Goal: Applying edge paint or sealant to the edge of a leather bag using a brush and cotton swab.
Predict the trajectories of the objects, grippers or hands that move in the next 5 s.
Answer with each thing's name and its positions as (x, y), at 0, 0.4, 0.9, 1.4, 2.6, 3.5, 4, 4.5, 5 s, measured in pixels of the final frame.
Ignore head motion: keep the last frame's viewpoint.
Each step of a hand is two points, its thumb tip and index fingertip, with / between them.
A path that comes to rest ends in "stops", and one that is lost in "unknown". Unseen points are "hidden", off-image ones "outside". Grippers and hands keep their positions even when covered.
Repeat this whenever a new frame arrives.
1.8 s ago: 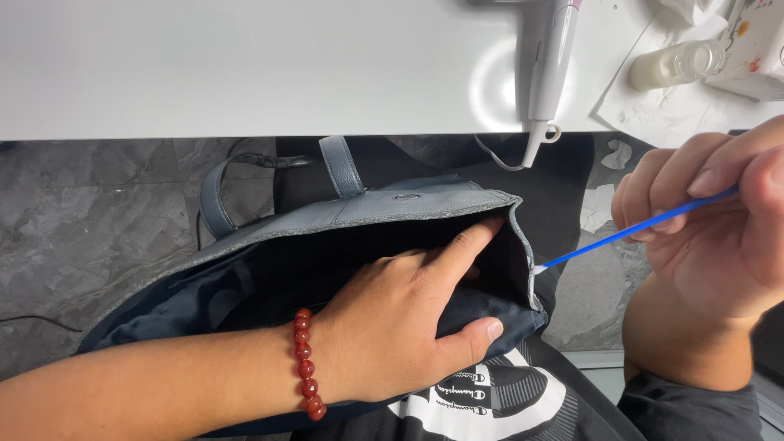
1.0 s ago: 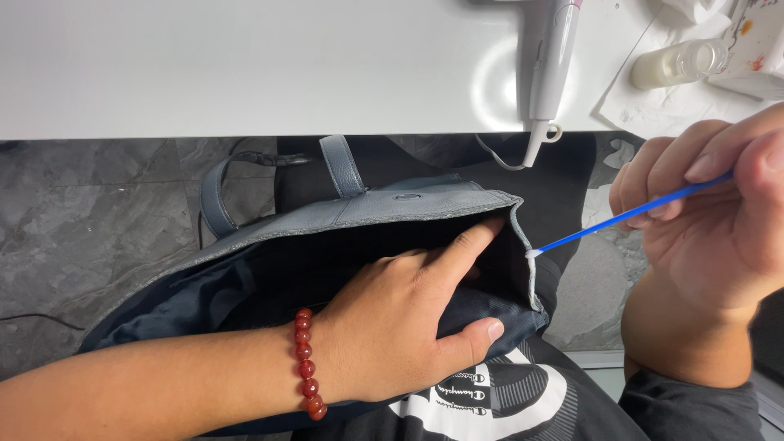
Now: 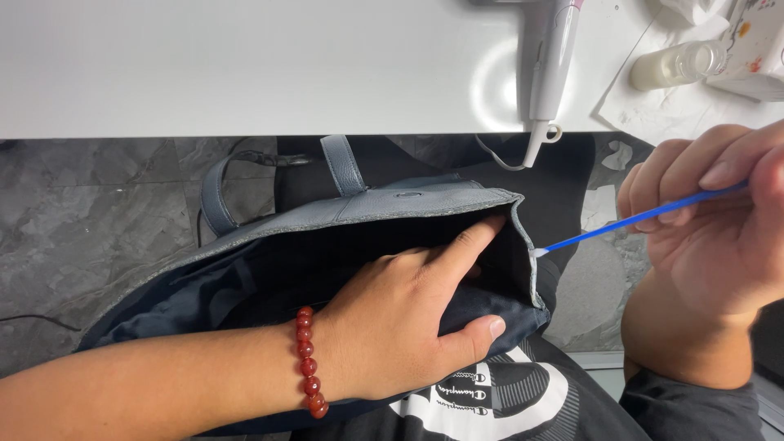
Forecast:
blue brush with white swab tip: (662, 209) (661, 208) (671, 224) (664, 220) (662, 215) (667, 229) (661, 273) (655, 273) (654, 273)
right hand: outside/(711, 189) (783, 160)/(714, 187) outside/(723, 200) (783, 173)/(719, 192) outside/(722, 184) outside/(717, 213) (773, 230)/(718, 237) (749, 220)/(705, 236) (758, 228)/(709, 239)

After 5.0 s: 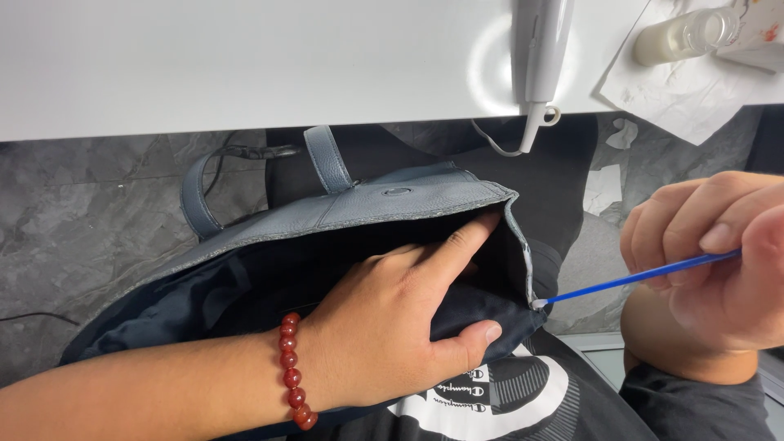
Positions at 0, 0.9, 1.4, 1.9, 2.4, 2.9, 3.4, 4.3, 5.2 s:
blue-gray leather bag: (326, 251) (325, 252) (325, 252) (343, 253) (352, 252) (350, 253) (353, 256) (355, 259) (342, 253)
blue brush with white swab tip: (662, 271) (651, 267) (656, 265) outside outside outside outside outside (657, 273)
right hand: (775, 223)/(722, 235) (772, 212)/(711, 228) (779, 205)/(714, 226) outside outside outside outside outside outside/(715, 246)

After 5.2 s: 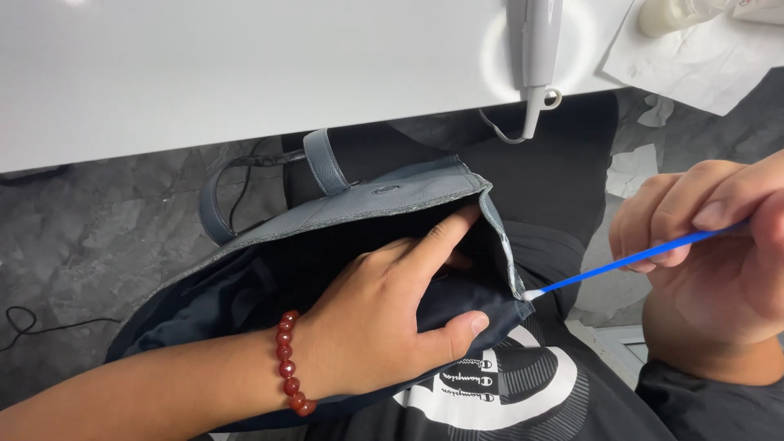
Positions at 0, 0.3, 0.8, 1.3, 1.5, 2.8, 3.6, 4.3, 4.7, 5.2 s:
right hand: outside/(714, 219) (779, 201)/(705, 222) (775, 195)/(700, 212) (766, 196)/(693, 218) (768, 192)/(693, 213) (767, 198)/(697, 224) (767, 188)/(693, 214) (771, 190)/(699, 208) (767, 204)/(697, 222) (770, 212)/(697, 229)

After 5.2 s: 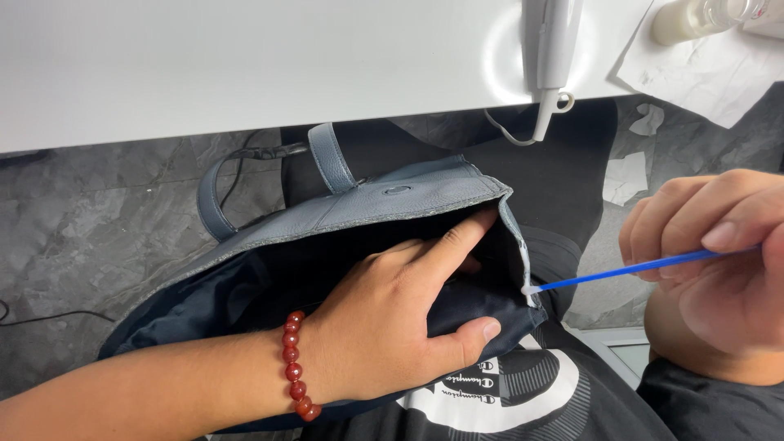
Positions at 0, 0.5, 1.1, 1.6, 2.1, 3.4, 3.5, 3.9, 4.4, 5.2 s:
blue brush with white swab tip: (662, 262) (660, 255) (664, 259) (663, 257) (662, 252) (668, 247) (667, 245) (668, 243) (666, 249) (666, 250)
right hand: outside/(714, 236) outside/(720, 225) outside/(719, 233) (776, 242)/(718, 231) (780, 254)/(717, 225) outside/(728, 220) outside/(730, 217) outside/(731, 214) (782, 215)/(722, 217) outside/(723, 218)

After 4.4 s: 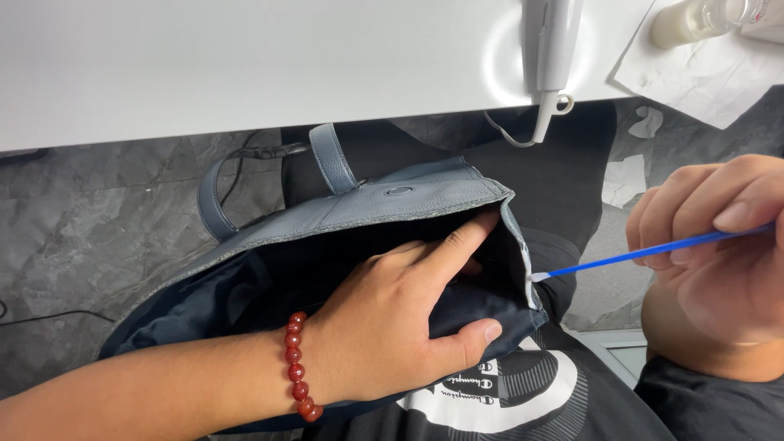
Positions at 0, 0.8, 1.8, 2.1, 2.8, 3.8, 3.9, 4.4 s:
blue brush with white swab tip: (664, 247) (665, 249) (660, 224) (663, 245) (660, 243) (659, 239) (660, 238) (659, 228)
right hand: (779, 213)/(720, 215) outside/(720, 216) outside/(719, 193) outside/(724, 213) outside/(715, 202) (781, 189)/(715, 203) (783, 196)/(715, 206) (783, 194)/(717, 190)

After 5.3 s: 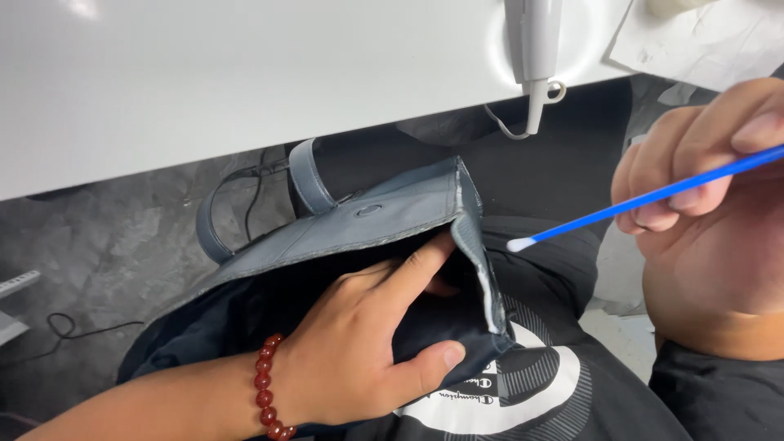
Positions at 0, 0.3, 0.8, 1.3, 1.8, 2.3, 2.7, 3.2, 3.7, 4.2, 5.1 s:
blue-gray leather bag: (321, 277) (363, 265) (378, 255) (358, 265) (334, 279) (311, 286) (304, 289) (301, 292) (297, 296) (297, 296) (292, 300)
blue brush with white swab tip: (668, 191) (656, 184) (651, 210) (641, 228) (627, 227) (627, 248) (628, 255) (626, 263) (625, 260) (626, 255) (625, 249)
left hand: (455, 354)/(457, 229) (457, 356)/(462, 232) (469, 345)/(462, 226) (461, 350)/(464, 224) (456, 369)/(462, 230) (443, 377)/(455, 238) (434, 379)/(448, 240) (429, 380)/(445, 245) (426, 387)/(442, 250) (427, 385)/(444, 250) (422, 390)/(441, 251)
right hand: (783, 170)/(726, 148) outside/(708, 148) (758, 166)/(701, 168) (744, 186)/(681, 194) (732, 195)/(672, 198) (749, 223)/(688, 222) (741, 240)/(684, 224) (736, 245)/(683, 229) (742, 241)/(686, 227) (744, 235)/(687, 218) (747, 227)/(690, 214)

